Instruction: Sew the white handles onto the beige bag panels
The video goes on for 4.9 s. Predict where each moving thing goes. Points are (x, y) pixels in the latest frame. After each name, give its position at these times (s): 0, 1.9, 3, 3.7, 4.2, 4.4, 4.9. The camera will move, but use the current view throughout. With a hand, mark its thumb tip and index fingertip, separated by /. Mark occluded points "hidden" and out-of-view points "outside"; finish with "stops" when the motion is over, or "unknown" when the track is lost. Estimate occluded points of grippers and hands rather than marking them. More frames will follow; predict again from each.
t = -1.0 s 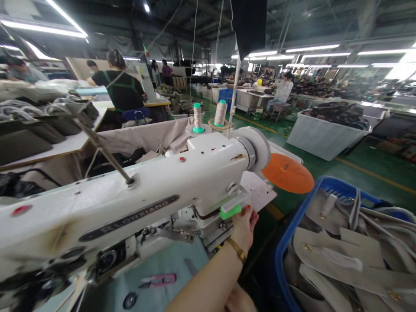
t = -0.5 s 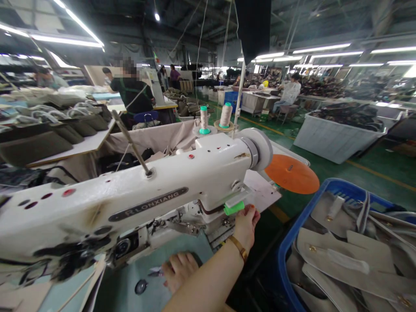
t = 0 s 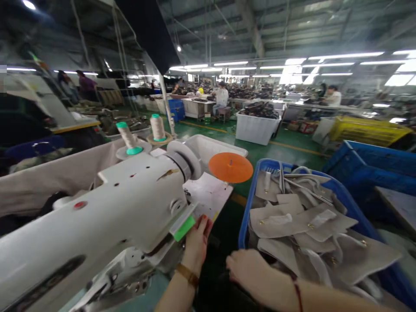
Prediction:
left hand: (206, 219)/(204, 217) outside unknown
right hand: (229, 277)/(229, 269) outside unknown

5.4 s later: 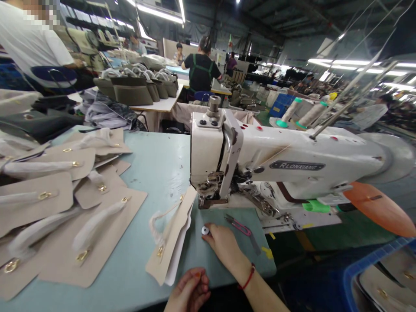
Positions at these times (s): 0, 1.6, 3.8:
silver bobbin with thread: (205, 231) (215, 296) (205, 305)
dark round bobbin case: hidden (218, 293) (210, 297)
left hand: (202, 271)/(202, 272) (223, 301)/(217, 284) (213, 308)/(204, 295)
right hand: (206, 236)/(206, 229) (226, 278)/(226, 286) (235, 299)/(224, 275)

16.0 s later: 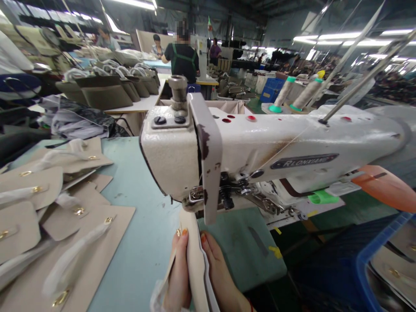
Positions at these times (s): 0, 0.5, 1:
beige bag panel with white handle: (195, 264) (190, 264) (186, 263)
right hand: (204, 236)/(191, 241) (227, 233)/(220, 242) (203, 224)/(196, 234)

